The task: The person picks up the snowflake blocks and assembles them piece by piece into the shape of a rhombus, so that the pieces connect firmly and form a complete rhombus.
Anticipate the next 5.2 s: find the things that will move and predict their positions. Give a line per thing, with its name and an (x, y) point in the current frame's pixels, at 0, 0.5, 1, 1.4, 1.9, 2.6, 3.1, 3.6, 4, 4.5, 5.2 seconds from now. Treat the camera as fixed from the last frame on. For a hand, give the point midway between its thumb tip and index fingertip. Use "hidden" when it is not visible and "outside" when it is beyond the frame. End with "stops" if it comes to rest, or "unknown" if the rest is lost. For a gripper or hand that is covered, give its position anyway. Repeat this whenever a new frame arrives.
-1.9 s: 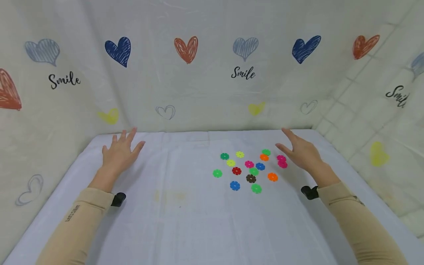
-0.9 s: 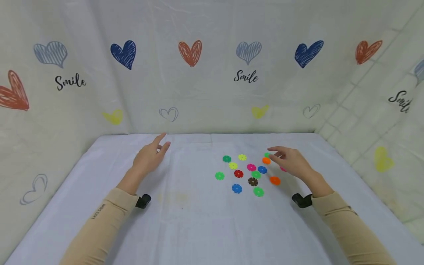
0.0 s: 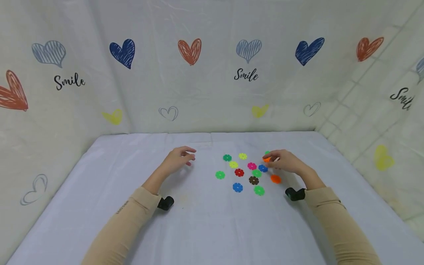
light green snowflake block: (221, 175) (221, 175) (221, 175) (221, 175) (221, 175) (221, 175) (216, 169) (208, 160) (208, 158) (205, 158) (207, 168)
dark blue snowflake block: (263, 169) (263, 169) (263, 169) (262, 168) (262, 168) (263, 169) (264, 167) (260, 160) (254, 154) (240, 154) (225, 162)
left hand: (200, 154) (216, 163) (223, 169) (224, 173) (226, 176) (225, 175) (223, 168) (214, 161) (215, 158) (211, 159) (214, 168)
right hand: (270, 163) (271, 166) (270, 167) (269, 168) (269, 168) (270, 169) (270, 165) (268, 159) (263, 154) (248, 152) (233, 162)

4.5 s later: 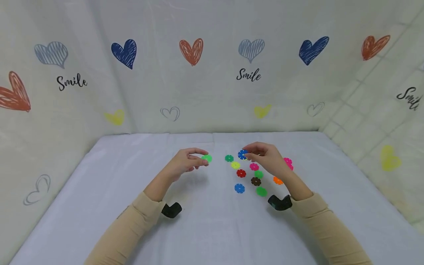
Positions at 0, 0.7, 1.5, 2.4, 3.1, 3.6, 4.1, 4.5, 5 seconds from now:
light green snowflake block: (207, 159) (209, 169) (211, 175) (212, 178) (213, 180) (213, 177) (209, 174) (206, 175) (204, 176)
dark blue snowflake block: (242, 155) (227, 163) (222, 171) (221, 176) (221, 178) (220, 175) (216, 171) (214, 172) (212, 173)
left hand: (213, 159) (216, 169) (217, 176) (219, 179) (220, 179) (220, 177) (217, 175) (214, 175) (212, 177)
right hand: (250, 153) (235, 163) (232, 170) (231, 177) (231, 179) (230, 175) (237, 173) (245, 182) (246, 188)

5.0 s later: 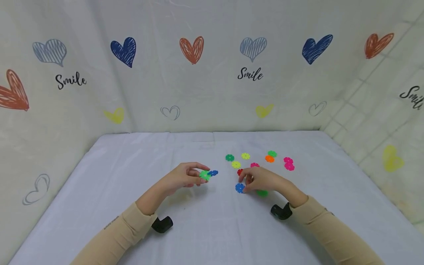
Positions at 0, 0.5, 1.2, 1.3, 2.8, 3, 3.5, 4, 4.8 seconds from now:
light blue snowflake block: (240, 188) (241, 189) (237, 176) (237, 176) (228, 170) stops
right hand: (247, 188) (247, 189) (243, 176) (243, 175) (235, 168) (234, 169) stops

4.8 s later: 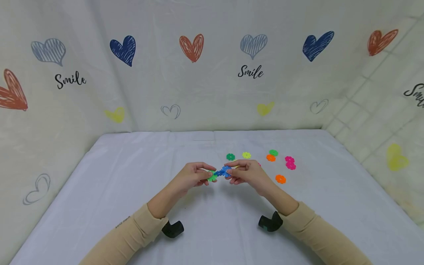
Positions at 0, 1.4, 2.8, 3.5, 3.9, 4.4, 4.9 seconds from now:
brown snowflake block: hidden (257, 181) (259, 173) (249, 162) (236, 168) (232, 170) (231, 171)
right hand: (232, 169) (264, 179) (264, 171) (255, 160) (245, 167) (240, 169) (239, 171)

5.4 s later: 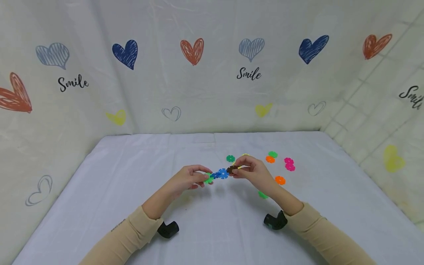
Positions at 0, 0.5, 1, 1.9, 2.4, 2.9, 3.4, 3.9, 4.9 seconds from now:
light green snowflake block: (209, 178) (208, 175) (206, 176) (205, 184) (202, 184) (203, 184) (202, 182) (204, 180) (206, 183)
dark blue snowflake block: (215, 175) (214, 173) (213, 174) (211, 179) (206, 177) (206, 176) (206, 174) (208, 173) (210, 176)
light blue snowflake block: (223, 174) (222, 172) (221, 172) (219, 174) (212, 170) (210, 170) (209, 169) (213, 168) (214, 171)
brown snowflake block: (232, 170) (231, 171) (229, 171) (225, 170) (216, 164) (215, 163) (213, 160) (216, 159) (217, 163)
red snowflake block: (243, 174) (243, 174) (243, 174) (243, 174) (243, 174) (242, 173) (241, 172) (232, 155) (222, 156)
left hand: (216, 176) (216, 172) (214, 171) (220, 173) (215, 170) (215, 170) (215, 167) (220, 161) (222, 167)
right hand: (240, 170) (239, 172) (237, 174) (232, 171) (247, 168) (249, 174) (247, 170) (238, 151) (228, 152)

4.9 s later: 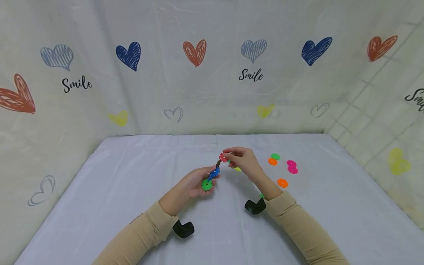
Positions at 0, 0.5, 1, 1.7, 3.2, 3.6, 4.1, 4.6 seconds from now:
brown snowflake block: (218, 164) (218, 165) (217, 167) (215, 169) (211, 166) (215, 170) stops
red snowflake block: (223, 158) (221, 158) (219, 160) (218, 163) (212, 159) (218, 165) stops
pink snowflake block: (257, 170) (257, 170) (257, 170) hidden (256, 169) (253, 162) (242, 154) (229, 149)
right hand: (229, 153) (227, 155) (225, 157) (230, 157) (262, 167) (259, 160) (249, 152) (236, 147)

